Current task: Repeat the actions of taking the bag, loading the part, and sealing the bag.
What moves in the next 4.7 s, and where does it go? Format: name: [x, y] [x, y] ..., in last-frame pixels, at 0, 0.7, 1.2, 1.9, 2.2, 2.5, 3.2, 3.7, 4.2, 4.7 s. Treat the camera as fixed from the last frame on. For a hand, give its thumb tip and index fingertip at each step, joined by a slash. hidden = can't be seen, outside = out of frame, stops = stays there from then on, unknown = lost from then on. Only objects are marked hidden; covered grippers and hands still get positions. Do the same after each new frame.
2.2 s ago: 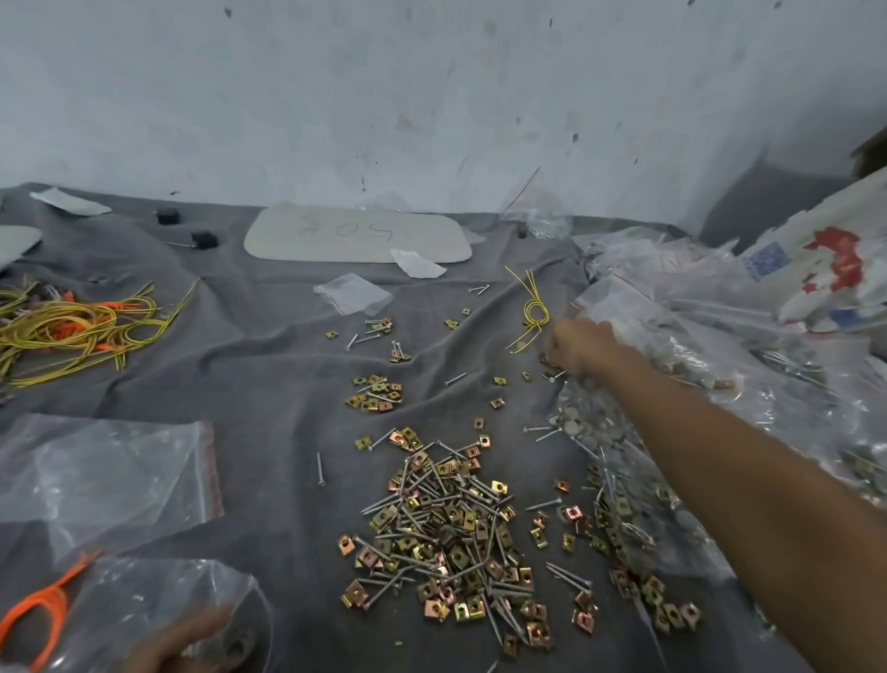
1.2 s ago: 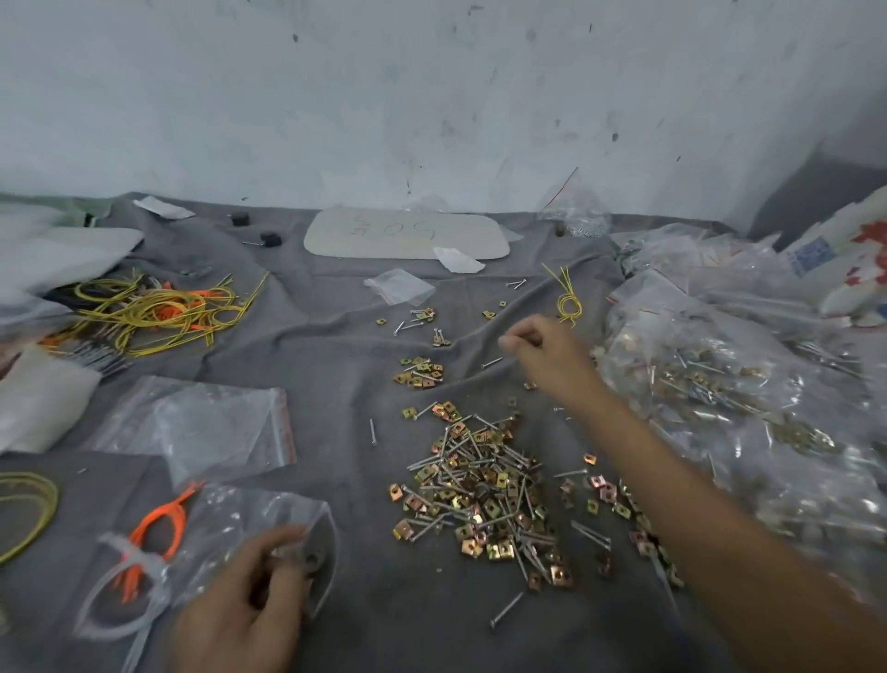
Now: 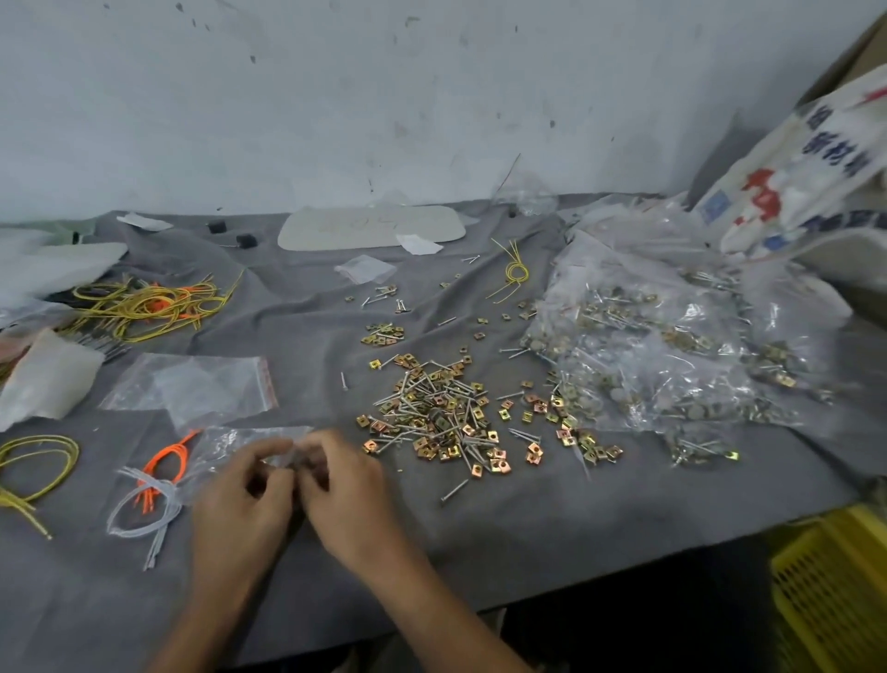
clear zip bag with hardware: [247, 457] [255, 463] [251, 462] [251, 460] [249, 461] [249, 459] [252, 456] [260, 461] [245, 434] [295, 444]
left hand: [282, 476]/[293, 444] [288, 469]/[296, 446] [285, 470]/[292, 448] [288, 470]/[296, 450] [284, 472]/[295, 448] [275, 475]/[291, 445] [270, 481]/[284, 449] [303, 496]/[294, 492] [202, 366]/[211, 368] [247, 372]/[255, 385]
right hand: [303, 469]/[296, 448] [485, 390]/[479, 392] [528, 396]/[528, 398] [505, 368]/[508, 384] [352, 441]/[351, 440] [293, 470]/[293, 462] [302, 473]/[292, 472] [324, 452]/[308, 443] [348, 428]/[343, 436] [387, 367]/[371, 373]

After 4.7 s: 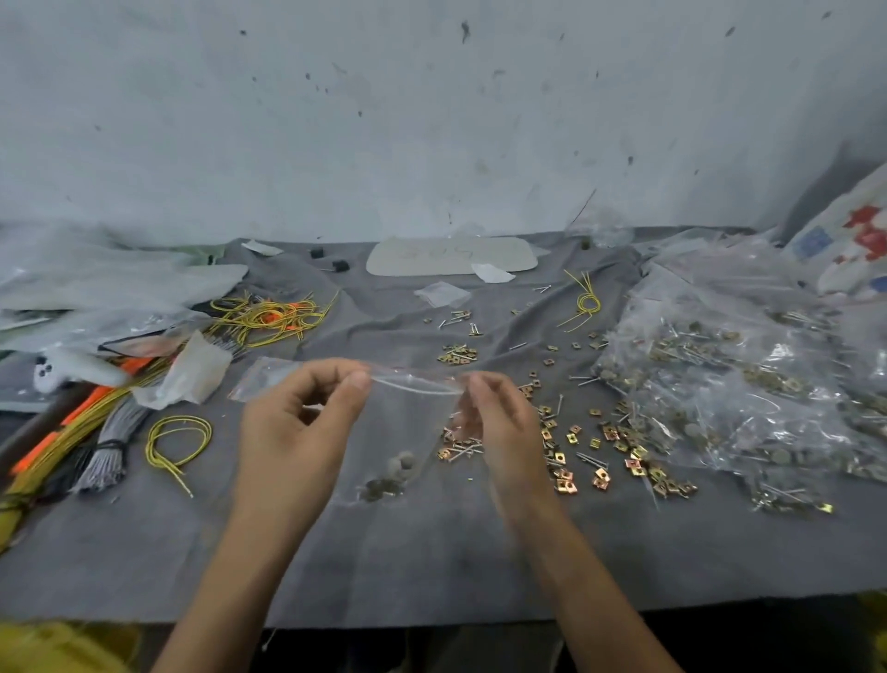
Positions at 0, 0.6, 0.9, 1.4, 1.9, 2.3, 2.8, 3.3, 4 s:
clear zip bag with hardware: [392, 437] [416, 453] [410, 442] [415, 422] [414, 397] [419, 396] [624, 303] [706, 339] [720, 336]
clear zip bag with red strip: [270, 380] [270, 380] [270, 380] [270, 380] [270, 380] [270, 380] [270, 380] [297, 387] [374, 411]
left hand: [365, 373]/[370, 384] [401, 377]/[410, 385] [395, 356]/[405, 363] [406, 331]/[414, 337] [375, 308]/[380, 315] [378, 317]/[383, 324] [315, 390]/[327, 383] [373, 400]/[353, 404] [396, 463]/[382, 467]
right hand: [469, 380]/[455, 384] [411, 383]/[419, 389] [411, 360]/[416, 373] [419, 333]/[429, 345] [482, 325]/[484, 333] [488, 330]/[491, 341] [673, 235]/[679, 241] [755, 332]/[758, 323] [389, 435]/[389, 425]

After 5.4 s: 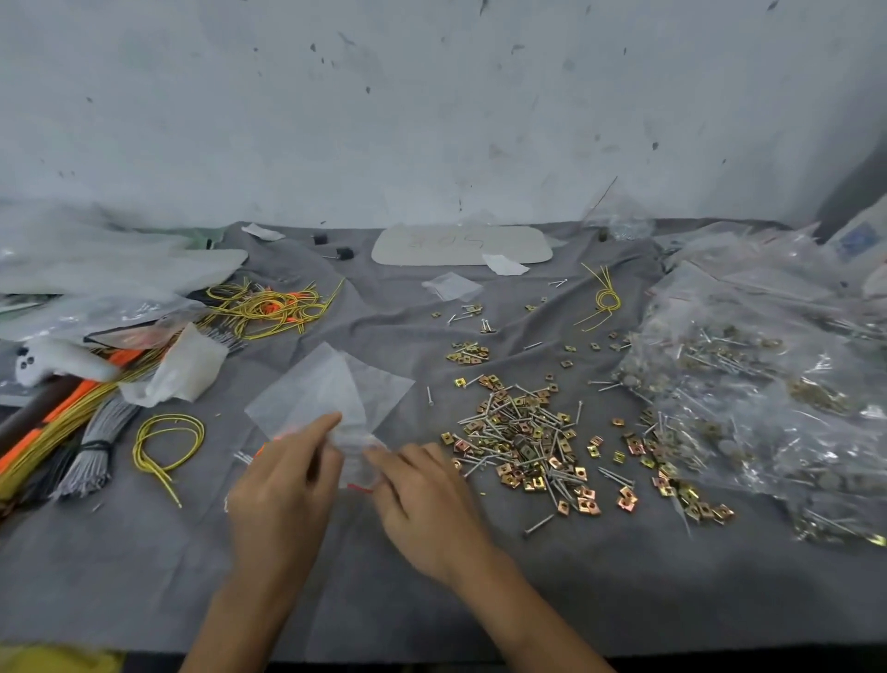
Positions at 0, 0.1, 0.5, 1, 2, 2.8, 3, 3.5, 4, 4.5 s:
clear zip bag with red strip: [312, 409] [330, 422] [358, 439] [344, 450] [329, 457] [338, 456] [341, 454] [340, 456] [342, 459] [335, 459]
silver screws: hidden hidden hidden hidden [477, 423] [409, 466] [401, 471] hidden hidden hidden
left hand: [315, 438]/[328, 416] [341, 442]/[346, 419] [366, 459]/[374, 439] [383, 457]/[396, 444] [382, 452]/[388, 427] [377, 454]/[394, 430] [376, 454]/[394, 429] [378, 449]/[391, 432] stops
right hand: [380, 473]/[368, 445] [375, 474]/[365, 453] [417, 479]/[404, 459] [487, 456]/[484, 450] [489, 430]/[487, 431] [419, 464]/[406, 453] [407, 473]/[412, 463] [482, 451]/[485, 452] [491, 449]/[496, 448] [412, 469]/[413, 464]

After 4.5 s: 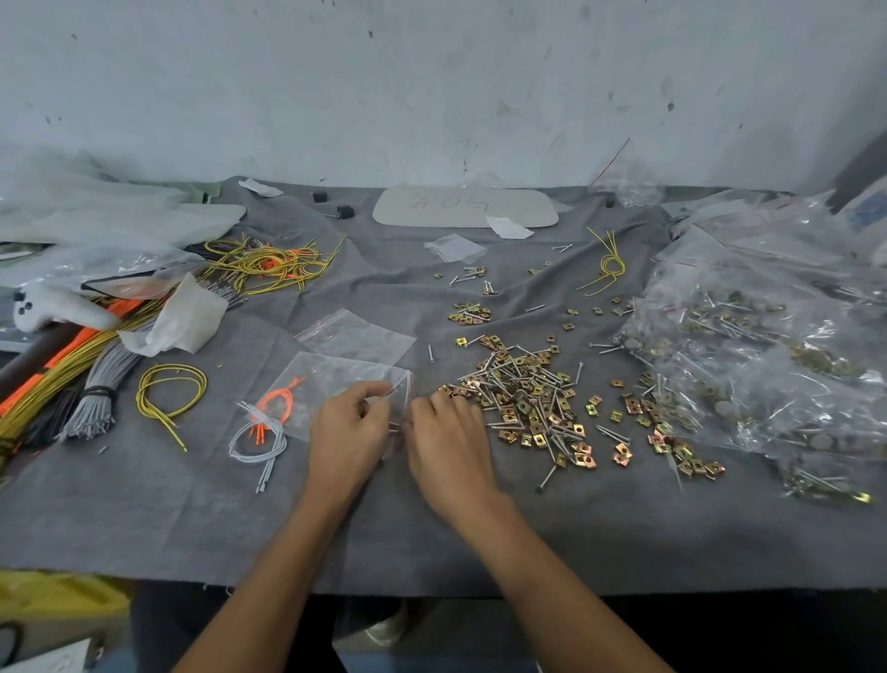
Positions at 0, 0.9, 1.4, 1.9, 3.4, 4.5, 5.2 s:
right hand: [412, 421]/[413, 417] [403, 435]/[403, 430] [409, 441]/[410, 437] [407, 443]/[404, 436] [509, 411]/[508, 405] [486, 398]/[481, 400] [408, 419]/[405, 421]

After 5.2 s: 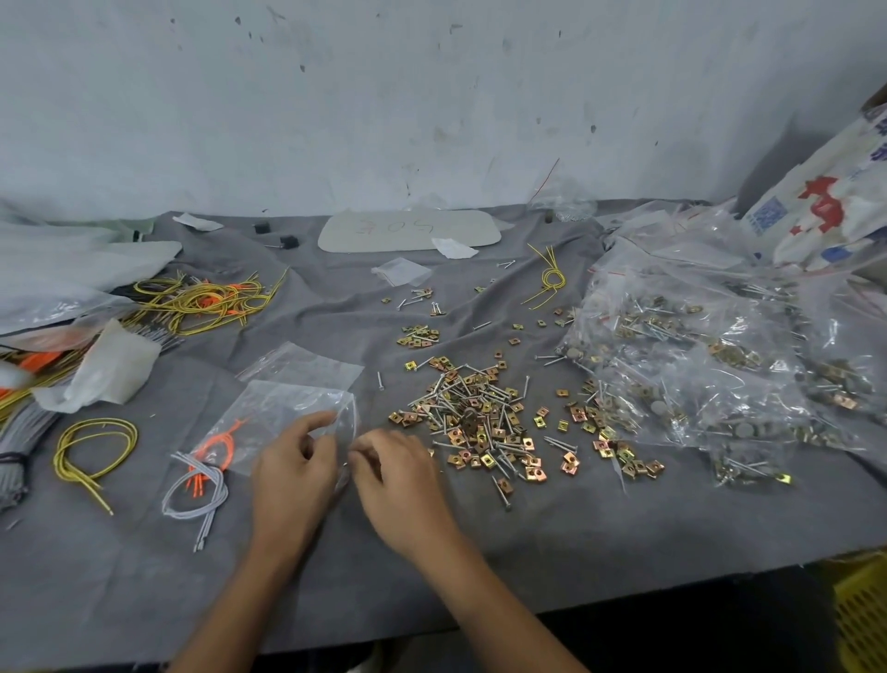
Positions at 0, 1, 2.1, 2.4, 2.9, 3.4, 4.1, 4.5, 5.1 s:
right hand: [355, 451]/[354, 453] [352, 466]/[351, 457] [435, 432]/[437, 431] [433, 429]/[435, 429] [370, 440]/[353, 437] [349, 460]/[339, 458] [341, 465]/[343, 454] [382, 457]/[371, 450] [489, 392]/[491, 385]

